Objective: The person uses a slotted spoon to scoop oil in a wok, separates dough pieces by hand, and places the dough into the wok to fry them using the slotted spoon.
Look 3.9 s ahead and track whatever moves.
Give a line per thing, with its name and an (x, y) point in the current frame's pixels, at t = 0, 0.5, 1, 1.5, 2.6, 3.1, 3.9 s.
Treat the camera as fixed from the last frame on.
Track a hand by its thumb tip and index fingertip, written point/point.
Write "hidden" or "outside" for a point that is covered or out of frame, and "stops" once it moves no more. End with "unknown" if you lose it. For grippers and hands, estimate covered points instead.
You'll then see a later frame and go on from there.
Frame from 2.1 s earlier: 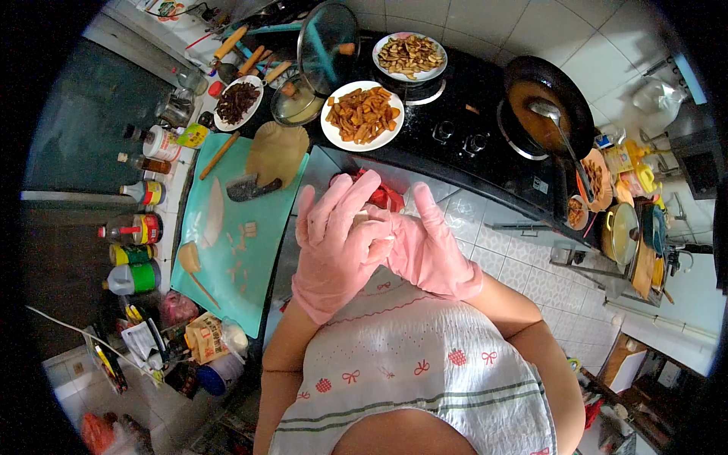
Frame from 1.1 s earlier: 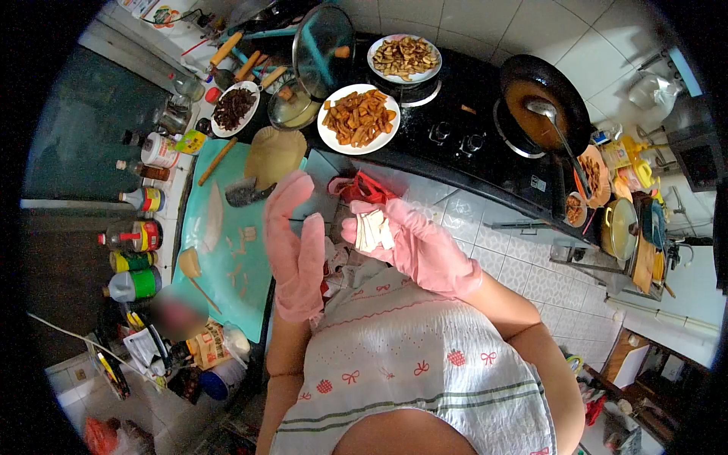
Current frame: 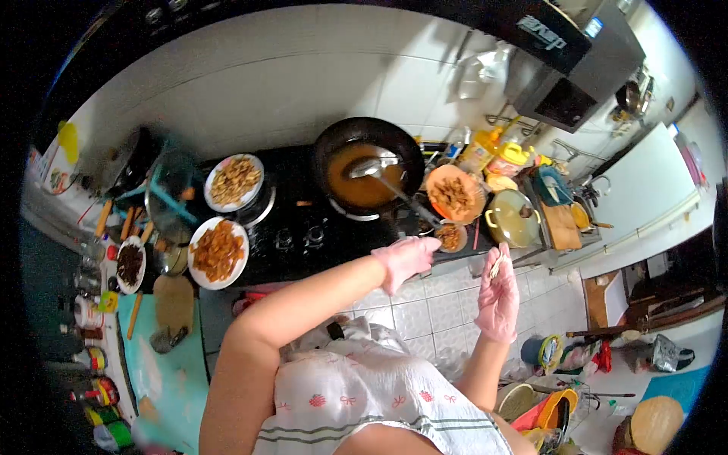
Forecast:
metal slotted spoon: (396, 191) (374, 181) (345, 155) (344, 185) (392, 184) (399, 189) (399, 193)
bunch of pale dough pieces: (496, 266) (523, 237) (463, 176) (393, 147) (370, 155) (371, 162) (366, 167)
left hand: (437, 243)/(433, 249) (415, 202)/(408, 205) (341, 182)/(332, 179) (347, 213)/(356, 211) (391, 227)/(409, 254) (284, 278)/(315, 285) (229, 322)/(245, 314)
right hand: (509, 265)/(503, 247) (516, 259)/(509, 244) (463, 191)/(452, 180) (392, 152)/(387, 152) (413, 204)/(409, 217) (418, 199)/(420, 214) (423, 205)/(425, 217)

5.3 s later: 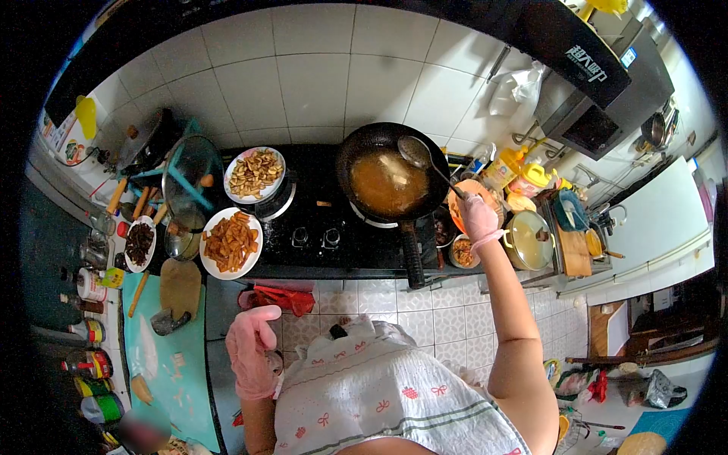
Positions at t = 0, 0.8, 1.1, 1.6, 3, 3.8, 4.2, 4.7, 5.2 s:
metal slotted spoon: (438, 172) (433, 185) (444, 174) (407, 199) (424, 199) (445, 185) (448, 191) (430, 190) (436, 197)
left hand: (241, 319)/(274, 315) (253, 322)/(278, 320) (253, 322)/(273, 316) (248, 318)/(274, 316) (255, 323)/(272, 316) (246, 322)/(268, 320) stops
right hand: (461, 201)/(467, 204) (458, 208)/(463, 211) (465, 205)/(472, 205) (437, 211)/(432, 221) (452, 211)/(450, 222) (485, 215)/(487, 207) (481, 223)/(484, 214) (469, 219)/(471, 210) (482, 223)/(484, 214)

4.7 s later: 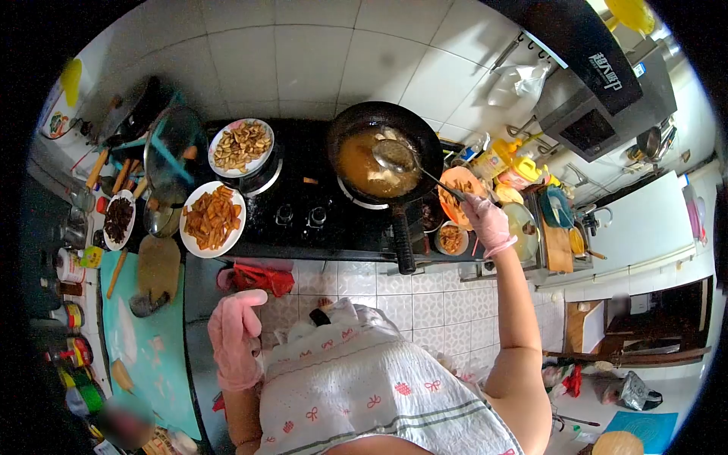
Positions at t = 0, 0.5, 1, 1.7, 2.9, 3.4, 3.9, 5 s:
left hand: (236, 307)/(260, 307) (235, 305)/(264, 307) (246, 299)/(273, 297) (254, 292)/(277, 289) (263, 289)/(283, 287) (262, 287)/(284, 286) (255, 290)/(282, 293) (244, 298)/(270, 296)
right hand: (464, 206)/(466, 198) (476, 211)/(478, 203) (476, 187)/(473, 182) (478, 171)/(474, 169) (479, 167)/(477, 165) (484, 165)/(481, 164) (489, 169)/(486, 166) (484, 190)/(481, 185)

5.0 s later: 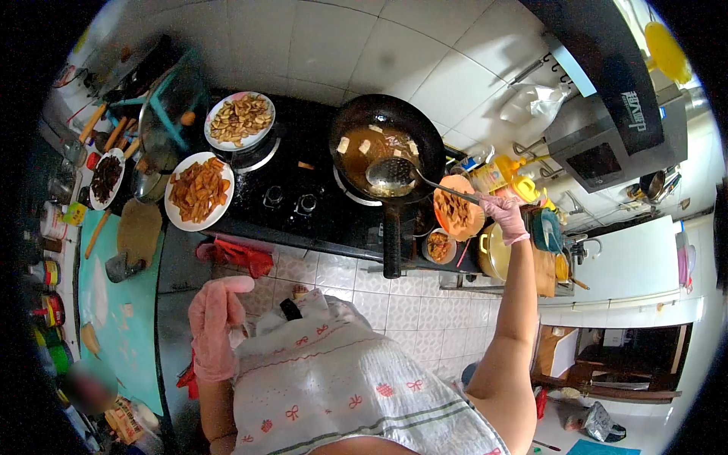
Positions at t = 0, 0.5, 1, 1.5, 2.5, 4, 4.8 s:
metal slotted spoon: (429, 183) (429, 181) (424, 195) (420, 202) (389, 178) (392, 179) (394, 186)
left hand: (217, 285)/(245, 286) (215, 278)/(244, 285) (210, 272)/(240, 277) (214, 271)/(241, 275) (206, 286)/(232, 286) (213, 276)/(240, 278) (208, 274)/(236, 277)
right hand: (482, 204)/(480, 198) (480, 213)/(477, 206) (456, 240)/(461, 233) (450, 249)/(452, 244) (425, 225)/(421, 221) (420, 230)/(423, 220) (424, 239)/(427, 226)

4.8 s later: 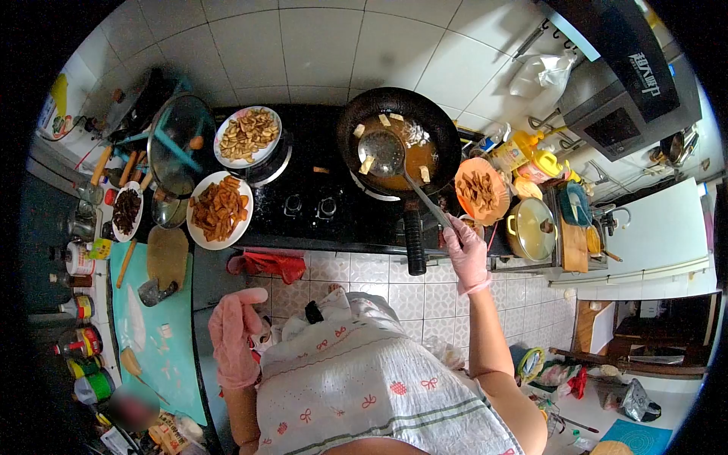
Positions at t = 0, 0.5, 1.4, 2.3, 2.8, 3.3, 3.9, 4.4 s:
left hand: (231, 298)/(259, 295) (234, 298)/(262, 297) (246, 298)/(271, 298) (249, 297)/(275, 296) (249, 293)/(276, 292) (247, 295)/(273, 293) (241, 297)/(271, 302) (243, 299)/(267, 297)
right hand: (446, 232)/(448, 217) (447, 232)/(449, 217) (460, 227)/(460, 208) (466, 225)/(469, 206) (454, 233)/(460, 222) (447, 230)/(453, 222) (437, 226)/(444, 215) (430, 220)/(436, 207)

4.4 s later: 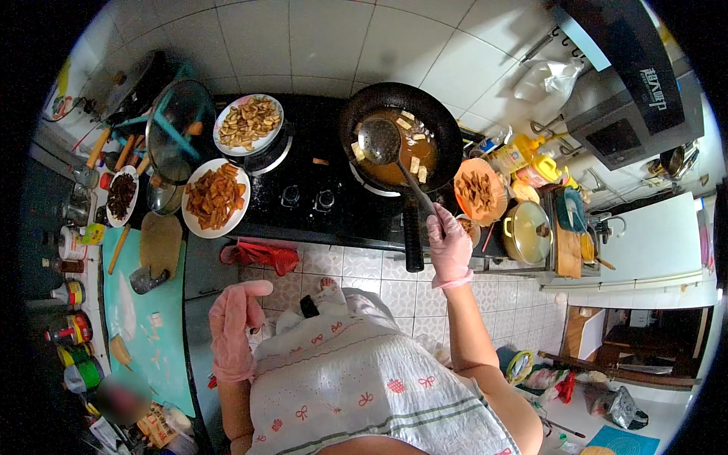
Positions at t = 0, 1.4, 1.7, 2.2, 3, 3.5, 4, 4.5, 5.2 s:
metal slotted spoon: (403, 168) (418, 173) (445, 132) (456, 152) (447, 171) (461, 142) (412, 153) (406, 157) (404, 156)
left hand: (239, 290)/(263, 289) (237, 295)/(266, 301) (237, 295)/(266, 294) (237, 299)/(265, 296) (253, 294)/(279, 291) (248, 298)/(270, 293) (245, 294)/(273, 291) (243, 297)/(270, 300) (243, 296)/(270, 299)
right hand: (430, 218)/(437, 205) (439, 219)/(447, 200) (469, 196)/(478, 176) (479, 194)/(484, 185) (484, 206)/(482, 202) (483, 188)/(490, 173) (446, 198)/(449, 185) (442, 199)/(443, 188) (440, 196)/(443, 185)

